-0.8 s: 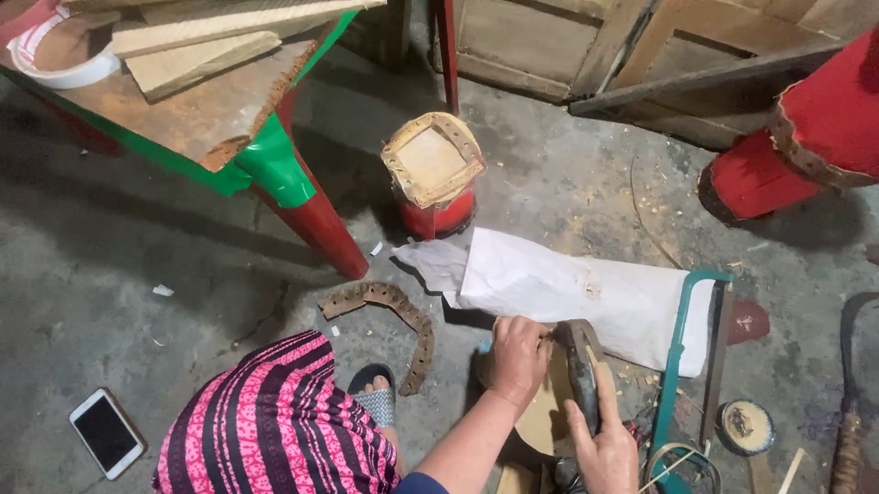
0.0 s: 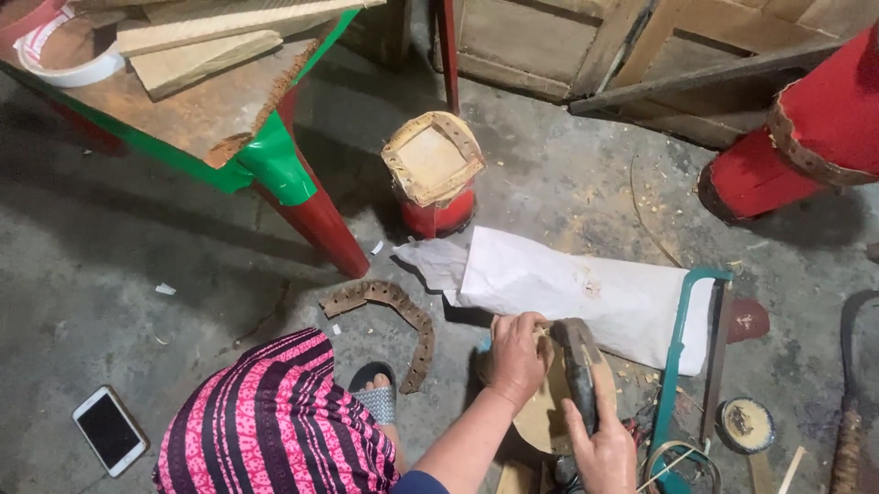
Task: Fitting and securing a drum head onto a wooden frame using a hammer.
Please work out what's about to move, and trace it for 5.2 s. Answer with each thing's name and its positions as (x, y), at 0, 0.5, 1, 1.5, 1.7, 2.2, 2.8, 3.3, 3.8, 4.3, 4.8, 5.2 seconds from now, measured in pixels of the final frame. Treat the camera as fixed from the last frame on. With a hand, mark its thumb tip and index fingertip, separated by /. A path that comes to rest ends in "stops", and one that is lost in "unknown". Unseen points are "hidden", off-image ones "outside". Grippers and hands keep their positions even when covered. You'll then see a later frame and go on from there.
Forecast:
claw hammer with dark handle: (578, 373) (574, 371) (590, 369) (584, 369) (579, 369) (578, 358) (591, 360) (590, 371) (584, 374) (598, 371) (641, 378) (668, 411)
left hand: (542, 343)/(542, 323) (540, 346)/(539, 327) (540, 344)/(539, 332) (542, 349)/(541, 330) (540, 345)/(540, 331) (540, 346)/(541, 331) (539, 344)/(546, 331) (541, 346)/(545, 336) (545, 341)/(547, 337) (540, 341)/(545, 334) (532, 339)/(536, 317) (524, 332)/(521, 310)
right hand: (569, 410)/(599, 372) (567, 406)/(595, 364) (577, 406)/(607, 365) (577, 405)/(604, 364) (574, 405)/(602, 359) (576, 395)/(599, 351) (585, 396)/(609, 357) (581, 403)/(609, 363) (574, 406)/(603, 368) (584, 406)/(616, 368) (619, 408)/(652, 382) (647, 430)/(669, 425)

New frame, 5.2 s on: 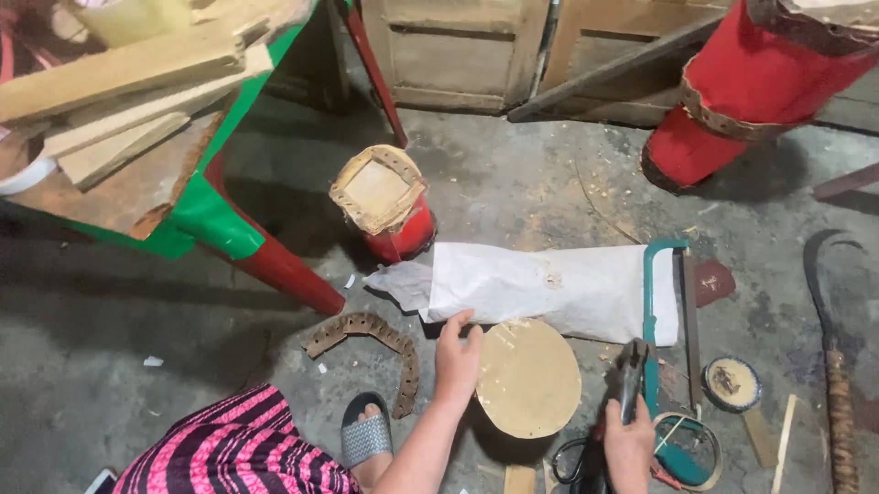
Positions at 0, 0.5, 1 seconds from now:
claw hammer with dark handle: (630, 383) (544, 372) (539, 362)
left hand: (477, 335)/(473, 315) (486, 360)/(483, 328) (485, 359)/(483, 328)
right hand: (613, 405)/(635, 396) (541, 404)/(560, 370) (534, 396)/(551, 361)

